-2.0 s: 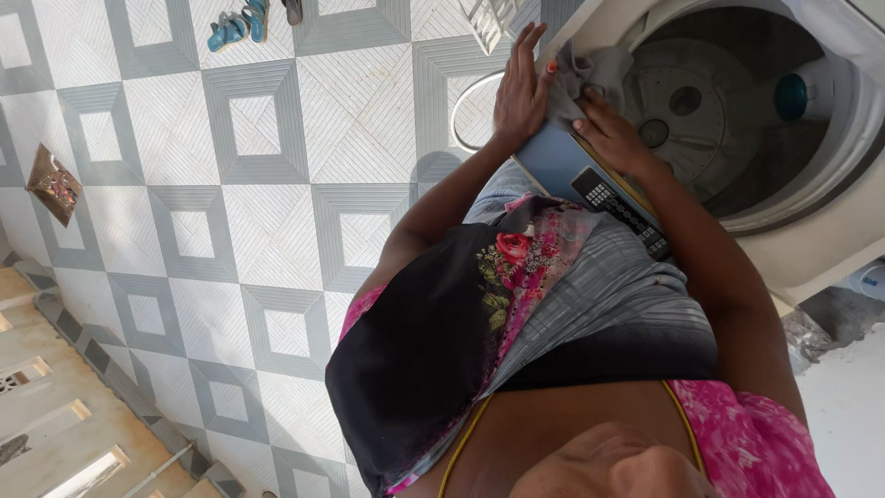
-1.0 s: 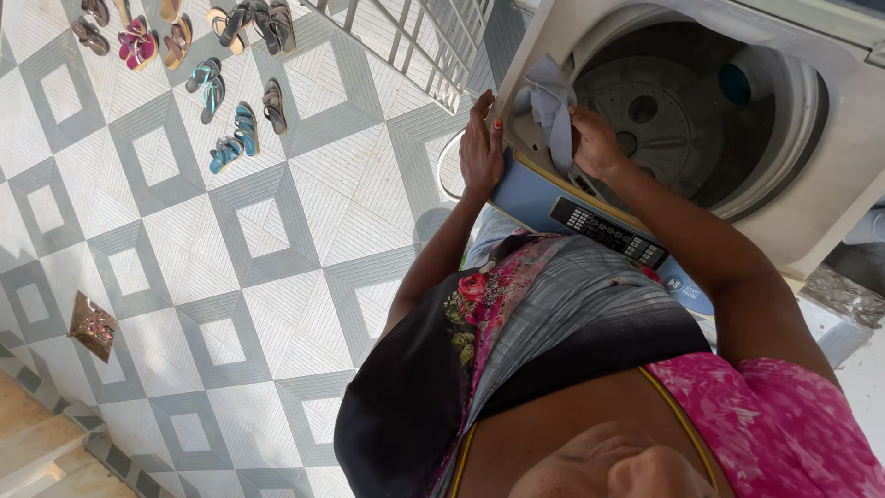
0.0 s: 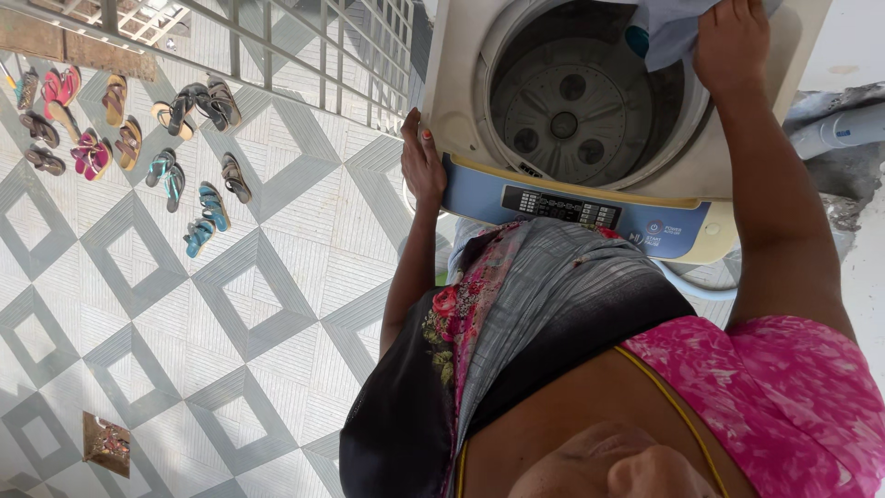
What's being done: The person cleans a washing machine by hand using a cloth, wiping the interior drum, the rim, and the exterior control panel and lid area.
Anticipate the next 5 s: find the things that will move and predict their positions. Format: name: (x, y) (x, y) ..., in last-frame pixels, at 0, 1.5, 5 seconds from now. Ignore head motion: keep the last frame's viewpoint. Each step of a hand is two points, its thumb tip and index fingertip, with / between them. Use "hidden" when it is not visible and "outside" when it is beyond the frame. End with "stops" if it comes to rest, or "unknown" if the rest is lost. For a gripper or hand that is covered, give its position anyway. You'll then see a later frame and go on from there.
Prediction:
grey cloth: (672, 28) (693, 43) hidden
right hand: (709, 30)/(702, 9) (724, 57)/(727, 39) unknown

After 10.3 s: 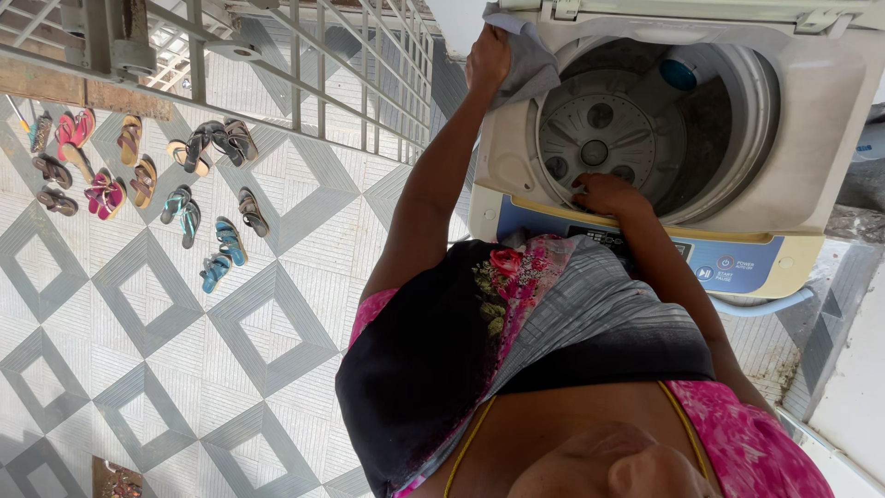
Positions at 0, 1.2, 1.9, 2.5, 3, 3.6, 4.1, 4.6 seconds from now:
grey cloth: (523, 61) (528, 81) (526, 47) (511, 68) (505, 150) (513, 163) (614, 210) (593, 188)
left hand: (501, 24)/(498, 23) (521, 80)/(490, 33) (516, 94)/(491, 59) (514, 103)/(484, 70) (489, 141)/(475, 121) (475, 154)/(462, 130) (501, 179)/(486, 148) (514, 184)/(509, 158)
right hand: (573, 200)/(577, 186) (580, 191)/(584, 179) (498, 82)/(511, 43) (514, 97)/(512, 61) (503, 156)/(504, 127) (537, 209)/(530, 189) (646, 213)/(661, 219) (557, 211)/(580, 216)

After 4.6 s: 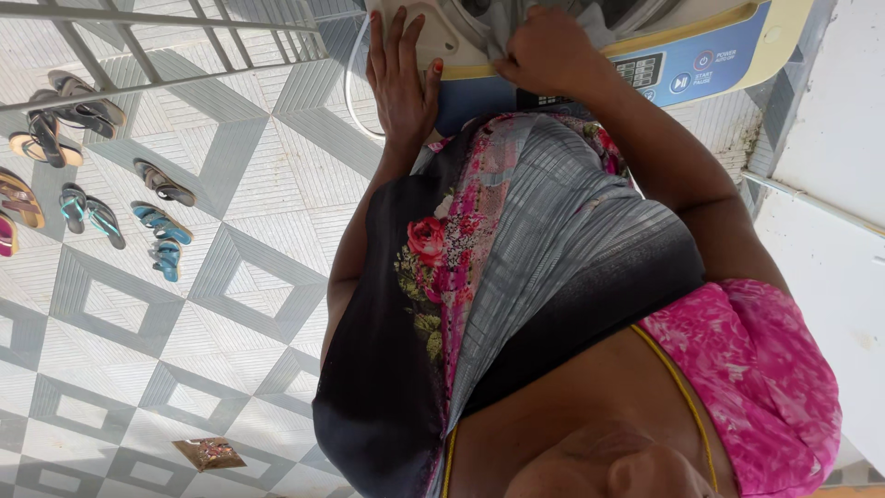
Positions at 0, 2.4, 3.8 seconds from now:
grey cloth: (539, 19) outside (679, 22)
left hand: (438, 58)/(419, 19) (481, 46)/(467, 24) (446, 60)/outside
right hand: (502, 69)/(532, 64) outside (717, 9)/outside

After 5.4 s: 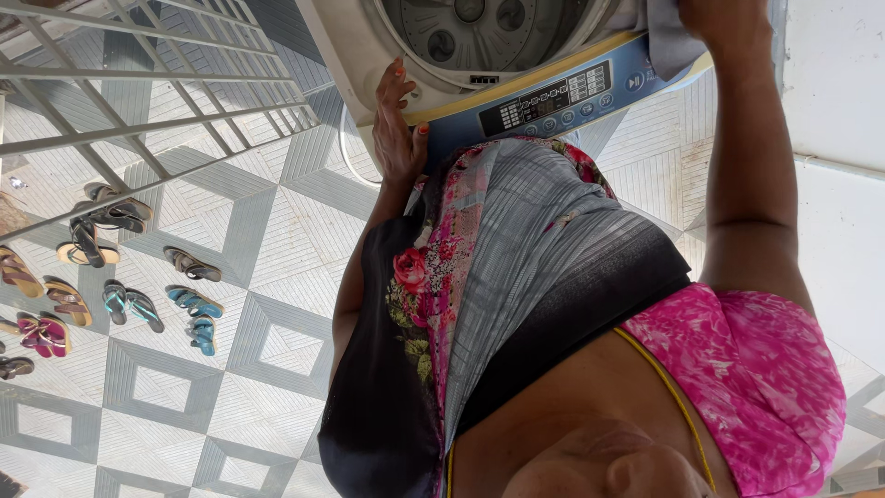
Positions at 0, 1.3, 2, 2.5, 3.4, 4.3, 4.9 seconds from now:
grey cloth: (672, 39) (491, 51) (264, 14) (367, 52) outside outside outside
left hand: (422, 123)/(401, 74) (437, 69)/(419, 37) (219, 8)/outside (412, 121)/(377, 62) outside outside outside
right hand: (675, 4)/(664, 4) (522, 14)/(516, 19) (510, 19)/(510, 15) (497, 44)/(495, 32) (505, 60)/(506, 45) (504, 46)/(505, 30) (504, 37)/(504, 21)

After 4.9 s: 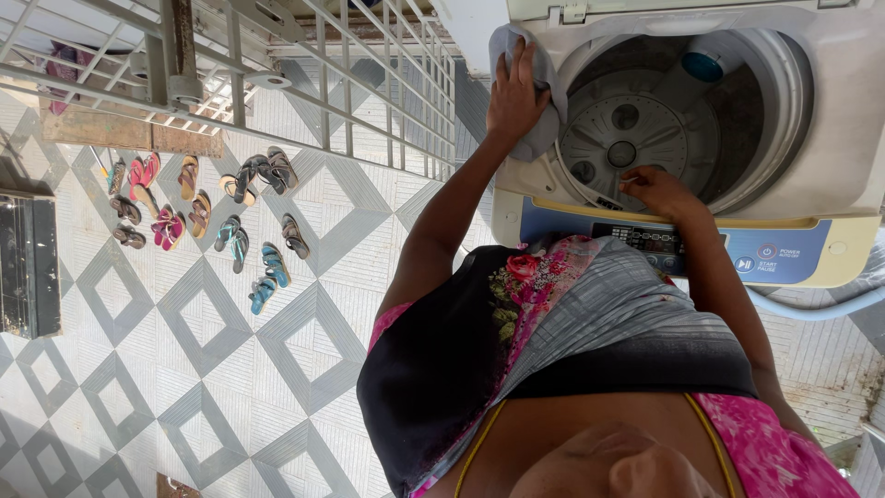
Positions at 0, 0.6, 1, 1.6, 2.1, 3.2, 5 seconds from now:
grey cloth: (530, 91) (532, 110) (545, 101) (534, 130) (537, 146) (538, 197) (542, 103)
left hand: (549, 87)/(529, 39) (532, 106)/(551, 66) (529, 78)/(502, 58) (535, 122)/(505, 75) (543, 173)/(533, 89) (535, 214)/(540, 191) (545, 89)/(545, 54)

